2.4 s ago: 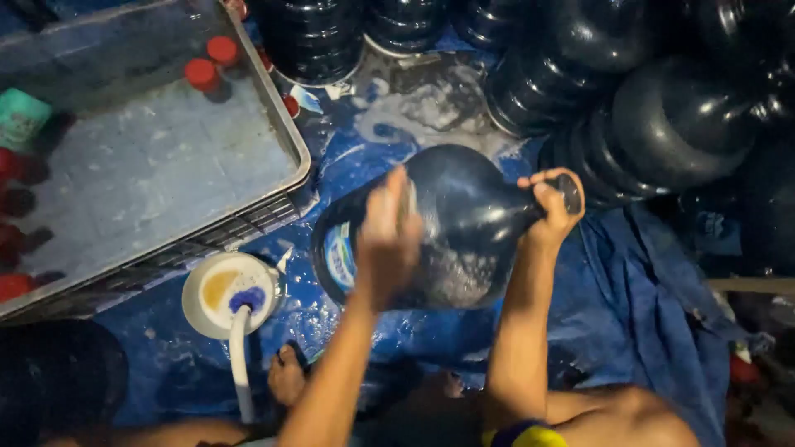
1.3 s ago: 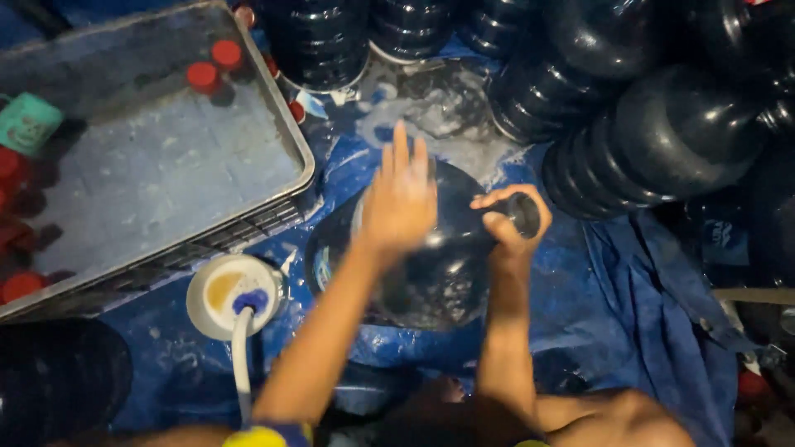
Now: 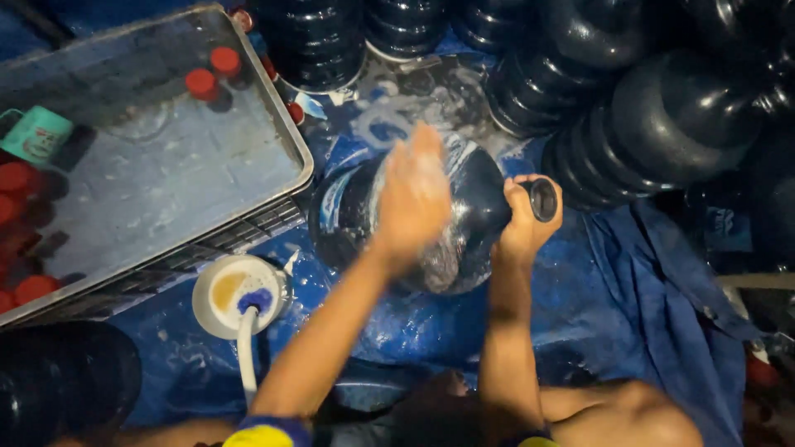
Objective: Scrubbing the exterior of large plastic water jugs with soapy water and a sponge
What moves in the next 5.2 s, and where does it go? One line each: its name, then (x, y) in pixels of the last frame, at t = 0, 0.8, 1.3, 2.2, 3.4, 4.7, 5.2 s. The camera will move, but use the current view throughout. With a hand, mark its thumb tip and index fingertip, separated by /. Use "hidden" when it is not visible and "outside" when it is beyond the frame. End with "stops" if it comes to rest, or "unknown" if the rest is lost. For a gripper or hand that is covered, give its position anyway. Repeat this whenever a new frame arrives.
large blue plastic water jug: (420, 214) (431, 222) (434, 229) (438, 240) (443, 226) (430, 234) (422, 235)
soapy yellow sponge: (425, 180) (408, 225) (399, 250) (402, 219) (426, 256) hidden hidden
left hand: (431, 174)/(439, 141) (445, 258)/(431, 228) (411, 245)/(388, 202) (414, 227)/(394, 180) (438, 263)/(405, 222) (429, 236)/(424, 193) (434, 265)/(421, 214)
right hand: (507, 180)/(529, 177) (540, 189)/(552, 188) (536, 222)/(555, 205) (539, 220)/(553, 201) (547, 185)/(562, 176) (522, 186)/(533, 168) (506, 187)/(518, 172)

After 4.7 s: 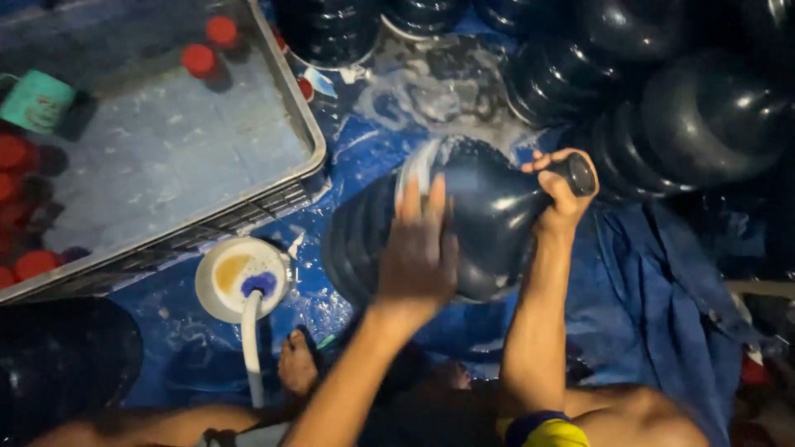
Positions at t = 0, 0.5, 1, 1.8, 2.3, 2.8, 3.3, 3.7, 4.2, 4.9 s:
large blue plastic water jug: (441, 223) (433, 225) (423, 226) (412, 208) (414, 221) (446, 234) (438, 240) (444, 238) (442, 233) (447, 219)
soapy yellow sponge: hidden hidden hidden hidden hidden hidden hidden hidden (422, 182) (445, 295)
left hand: (444, 229)/(443, 185) (447, 259)/(437, 206) (463, 238)/(459, 196) (472, 271)/(487, 233) (460, 300)/(477, 264) (477, 245)/(483, 204) (430, 182)/(430, 136) (438, 201)/(437, 159) (435, 188)/(426, 142) (464, 303)/(445, 270)
right hand: (542, 179)/(555, 160) (526, 180)/(540, 164) (497, 187)/(512, 173) (499, 157)/(520, 157) (502, 182)/(518, 178) (564, 188)/(575, 185) (546, 183)/(557, 176) (553, 188)/(564, 180) (553, 181)/(565, 180) (572, 180)/(585, 183)

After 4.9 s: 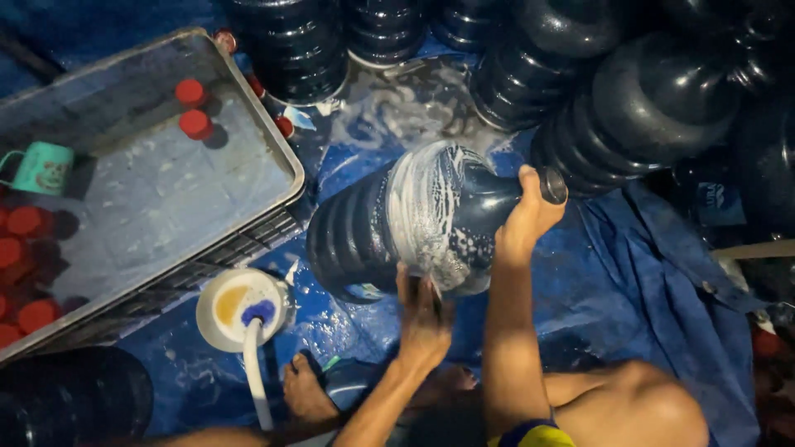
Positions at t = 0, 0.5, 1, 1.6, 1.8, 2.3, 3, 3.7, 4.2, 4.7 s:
large blue plastic water jug: (420, 223) (431, 233) (406, 231) (394, 243) (404, 217) (431, 203) (401, 221) (413, 240) (423, 253) (432, 236)
soapy yellow sponge: (429, 296) (391, 248) (389, 191) hidden hidden hidden hidden hidden (288, 269) (250, 300)
left hand: (448, 300)/(425, 272) (403, 249)/(374, 208) (401, 192)/(382, 158) (383, 188)/(375, 155) (419, 275)/(408, 240) (419, 233)/(407, 201) (398, 249)/(388, 217) (397, 268)/(384, 238) (273, 270)/(271, 240) (241, 289)/(244, 286)
right hand: (526, 169)/(539, 170) (495, 219)/(520, 203) (428, 220)/(453, 204) (404, 235)/(421, 218) (434, 203)/(461, 192) (424, 208)/(462, 182) (404, 189)/(433, 176) (395, 205)/(425, 185) (560, 190)/(552, 192) (570, 214)/(573, 204)

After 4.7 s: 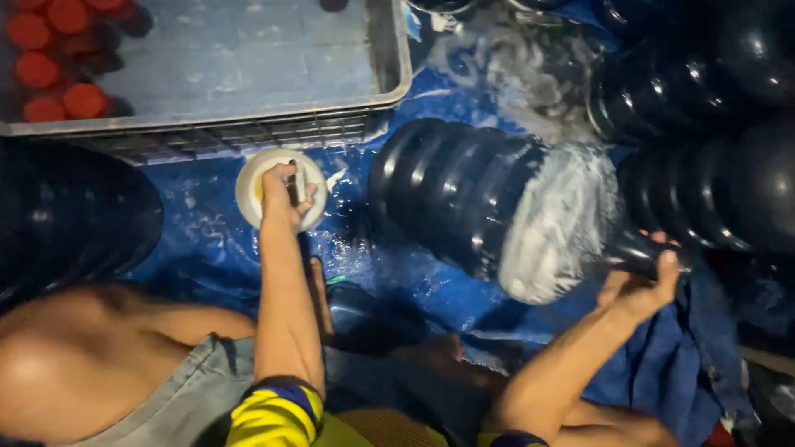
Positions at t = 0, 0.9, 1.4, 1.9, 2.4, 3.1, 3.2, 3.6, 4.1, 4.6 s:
large blue plastic water jug: (503, 209) (515, 225) (516, 241) (510, 215) (501, 223) (497, 228) (499, 237) (495, 244) (492, 244) (494, 238)
soapy yellow sponge: (296, 184) (304, 183) (301, 179) (308, 175) (511, 225) hidden hidden hidden hidden hidden
left hand: (294, 170)/(294, 168) (312, 161)/(309, 170) (294, 161)/(301, 170) (305, 154)/(314, 156) (521, 225)/(525, 204) (512, 220)/(509, 179) (424, 177)/(412, 153) (406, 171)/(409, 156) (405, 166)/(405, 165) (471, 193)/(475, 164)
right hand: (667, 256)/(673, 246) (694, 286)/(669, 275) (701, 306)/(672, 313) (690, 270)/(682, 273) (675, 275)/(659, 279) (669, 281)/(663, 284) (662, 291)/(663, 293) (660, 301)/(671, 293) (661, 284)/(675, 277) (666, 283)/(671, 280)

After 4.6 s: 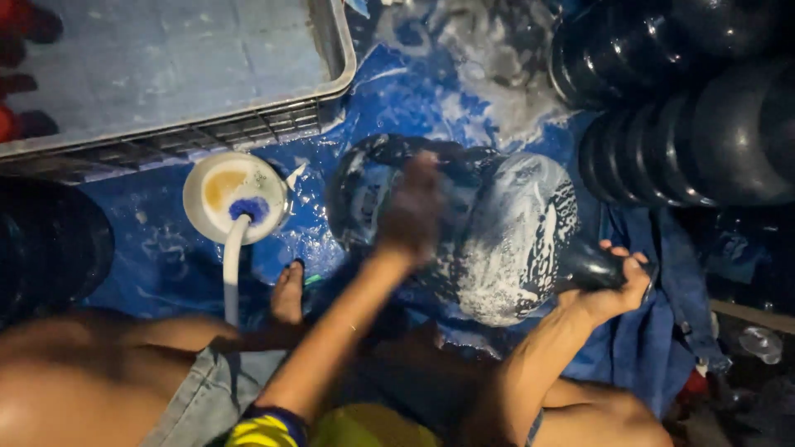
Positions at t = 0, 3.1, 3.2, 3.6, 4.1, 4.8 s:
left hand: (435, 188)/(436, 157) (375, 166)/(373, 154) (387, 169)/(385, 169) (383, 200)/(378, 174) (366, 169)/(355, 150) (434, 205)/(429, 169)
right hand: (636, 261)/(641, 257) (632, 267)/(635, 256) (634, 261)/(640, 251) (651, 250)/(644, 254) (637, 252)/(649, 235) (623, 273)/(643, 244)

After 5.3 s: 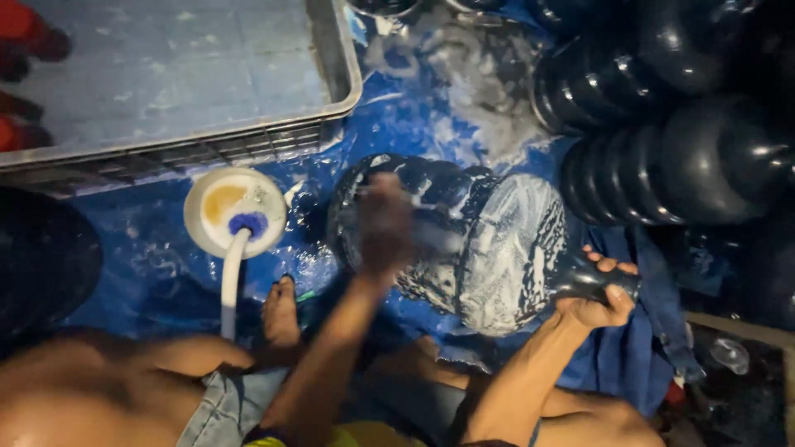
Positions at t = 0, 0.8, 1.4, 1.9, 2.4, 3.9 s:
large blue plastic water jug: (462, 242) (486, 219) (493, 214) (481, 229) (482, 225) (465, 242)
soapy yellow sponge: hidden (424, 236) (435, 245) (426, 249) (422, 215) (409, 165)
left hand: (407, 211)/(402, 185) (433, 243)/(420, 210) (452, 249)/(446, 224) (434, 243)/(428, 213) (432, 218)/(420, 181) (432, 165)/(431, 149)
right hand: (611, 291)/(625, 266) (656, 247)/(651, 263) (645, 239)/(646, 246) (634, 228)/(642, 243) (622, 251)/(639, 250) (570, 255)/(600, 229)

